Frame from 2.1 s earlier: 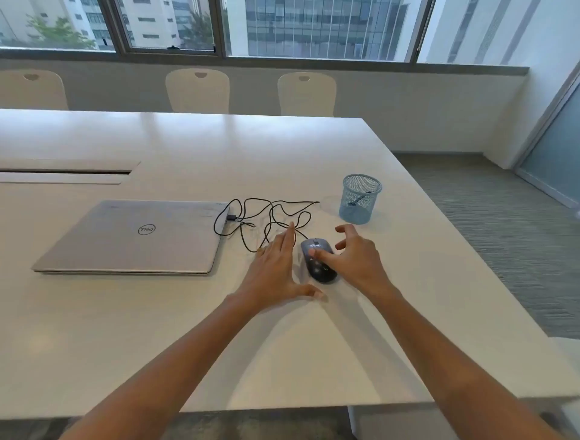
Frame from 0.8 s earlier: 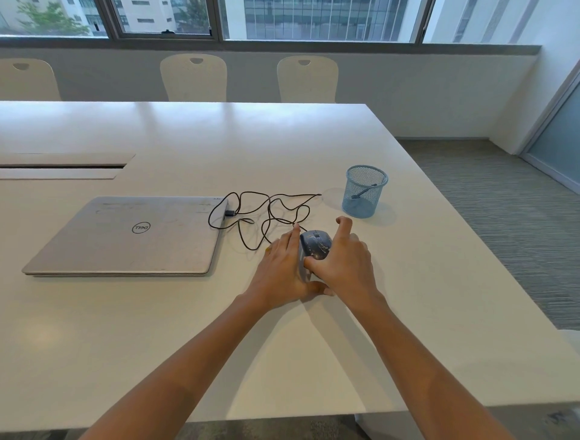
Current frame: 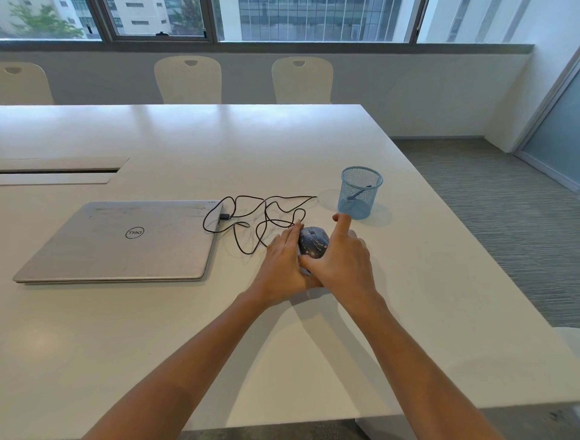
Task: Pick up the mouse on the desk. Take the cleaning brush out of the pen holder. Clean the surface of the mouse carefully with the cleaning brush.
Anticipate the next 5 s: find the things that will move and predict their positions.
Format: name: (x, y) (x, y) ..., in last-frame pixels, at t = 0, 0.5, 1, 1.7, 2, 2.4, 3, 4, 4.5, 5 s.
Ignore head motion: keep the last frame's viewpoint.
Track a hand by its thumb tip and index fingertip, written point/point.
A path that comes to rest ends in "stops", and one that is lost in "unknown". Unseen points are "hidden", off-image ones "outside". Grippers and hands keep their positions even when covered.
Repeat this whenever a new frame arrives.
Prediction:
black wired computer mouse: (314, 246) (317, 240) (314, 242) (310, 238) (311, 238) (313, 240) (328, 255) (384, 427) outside outside
small blue cleaning brush: (359, 193) (359, 193) (359, 193) (362, 189) (360, 190) (367, 172) (417, 161) outside outside outside
left hand: (331, 280)/(297, 223) (333, 275)/(297, 216) (333, 273)/(296, 214) (328, 268)/(295, 210) (329, 268)/(296, 210) (330, 273)/(298, 212) (348, 296)/(314, 220) outside/(377, 338) outside/(419, 412) outside
right hand: (301, 251)/(335, 218) (302, 241)/(339, 207) (371, 184)/(369, 171) (368, 194)/(358, 186) (367, 193)/(360, 187) (379, 169)/(370, 168) (434, 159)/(427, 155) outside outside outside

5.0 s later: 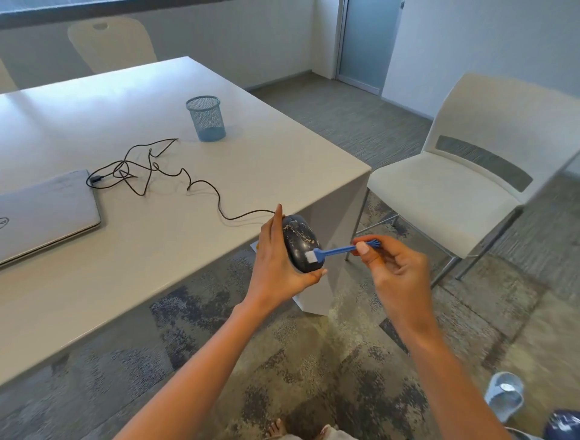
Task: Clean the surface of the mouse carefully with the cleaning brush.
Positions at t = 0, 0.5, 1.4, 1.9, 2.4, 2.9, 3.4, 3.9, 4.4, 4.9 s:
small blue cleaning brush: (343, 249) (354, 234) (311, 230) (323, 201) (293, 213) (301, 206) (300, 205) (308, 224) (316, 213) (320, 210)
left hand: (327, 272)/(280, 206) (324, 274)/(278, 205) (319, 267)/(273, 200) stops
right hand: (359, 243)/(353, 242) (371, 225)/(366, 229) (327, 218)/(323, 221) (335, 192)/(332, 194) (301, 213)/(295, 211) (309, 203)/(302, 202) (309, 203)/(302, 201) (317, 209)/(314, 212) (325, 199)/(323, 205) (329, 194)/(327, 203)

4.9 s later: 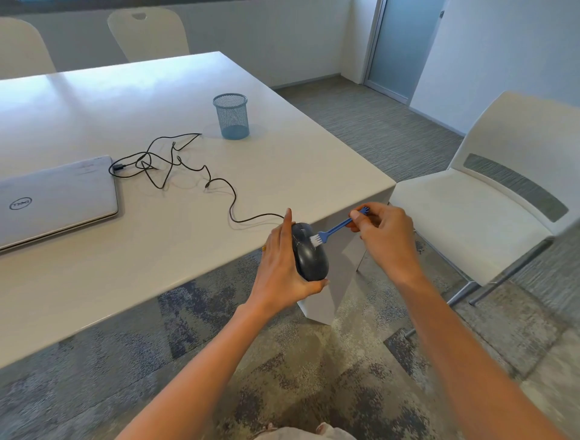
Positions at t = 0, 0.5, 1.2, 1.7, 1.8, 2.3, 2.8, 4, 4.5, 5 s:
small blue cleaning brush: (340, 226) (338, 222) (311, 222) (313, 233) (319, 223) (324, 214) (329, 221) (314, 214) (323, 221) (334, 228)
left hand: (329, 283)/(287, 209) (329, 284)/(287, 208) (332, 284)/(286, 205) (329, 287)/(285, 207) (329, 288)/(285, 208) (329, 285)/(288, 207) (332, 291)/(294, 212) (333, 283)/(292, 206) (331, 280)/(291, 206) (333, 284)/(299, 210)
right hand: (352, 210)/(348, 218) (350, 207)/(345, 213) (320, 216)/(315, 216) (318, 218)/(315, 222) (325, 207)/(321, 211) (332, 206)/(327, 209) (333, 206)/(329, 208) (322, 205)/(317, 205) (333, 213)/(327, 213) (341, 217)/(335, 218)

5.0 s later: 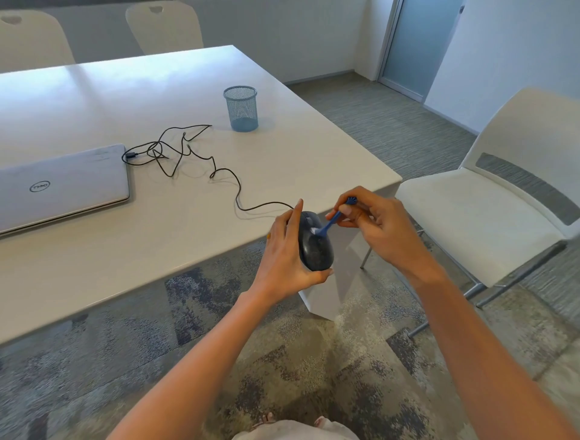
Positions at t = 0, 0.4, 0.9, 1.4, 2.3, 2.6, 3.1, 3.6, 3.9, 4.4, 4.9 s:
small blue cleaning brush: (334, 218) (332, 203) (356, 210) (346, 227) (351, 239) (339, 239) (340, 236) (352, 238) (356, 232) (342, 256) (344, 258)
left hand: (332, 273)/(301, 200) (338, 276)/(306, 200) (336, 282)/(306, 208) (334, 281)/(301, 208) (329, 275)/(292, 208) (329, 269)/(290, 207) (330, 270)/(290, 206) (334, 274)/(296, 210) (329, 277)/(290, 211) stops
right hand: (342, 208)/(336, 208) (342, 196)/(335, 196) (363, 200)/(357, 202) (356, 218)/(350, 221) (359, 223)/(354, 226) (355, 227)/(353, 228) (360, 230)/(355, 231) (371, 228)/(367, 231) (363, 227)/(358, 224) (348, 251)/(342, 250) (355, 251)/(348, 251)

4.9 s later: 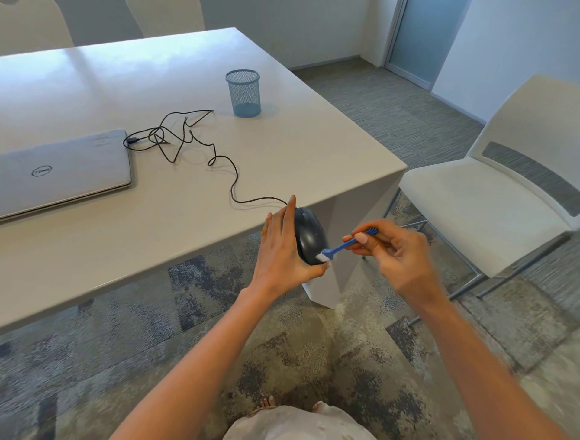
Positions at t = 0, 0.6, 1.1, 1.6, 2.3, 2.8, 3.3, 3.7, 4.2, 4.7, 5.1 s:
small blue cleaning brush: (347, 244) (365, 237) (369, 232) (359, 229) (355, 232) (355, 235) (352, 238) (356, 234) (333, 211) (324, 221) (331, 212)
left hand: (328, 265)/(289, 195) (330, 267)/(288, 196) (328, 269)/(293, 203) (330, 274)/(296, 208) (327, 275)/(299, 207) (324, 277)/(298, 211) (329, 277)/(304, 213) (332, 275)/(297, 209) stops
right hand: (358, 237)/(351, 237) (376, 230)/(371, 229) (387, 223)/(380, 225) (379, 220)/(374, 222) (372, 223)/(367, 225) (371, 225)/(367, 227) (362, 231)/(358, 233) (370, 226)/(365, 226) (343, 212)/(335, 208) (333, 219)/(327, 216) (341, 209)/(334, 204)

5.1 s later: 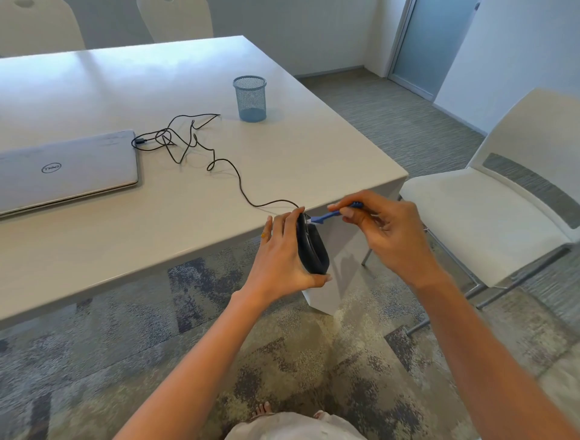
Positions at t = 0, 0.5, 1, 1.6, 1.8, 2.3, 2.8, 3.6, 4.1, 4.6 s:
black wired computer mouse: (312, 244) (306, 240) (304, 245) (299, 244) (302, 244) (305, 245) (300, 245) (301, 242) (304, 242) (309, 247)
small blue cleaning brush: (333, 214) (344, 225) (341, 235) (345, 206) (331, 208) (337, 206) (347, 220) (354, 244) (340, 228) (347, 211)
right hand: (343, 212)/(336, 207) (352, 227)/(343, 223) (353, 220)/(349, 222) (361, 196)/(356, 196) (349, 198)/(341, 198) (356, 195)/(351, 195) (363, 208)/(358, 210) (368, 233)/(363, 235) (358, 213)/(353, 214) (359, 201)/(354, 201)

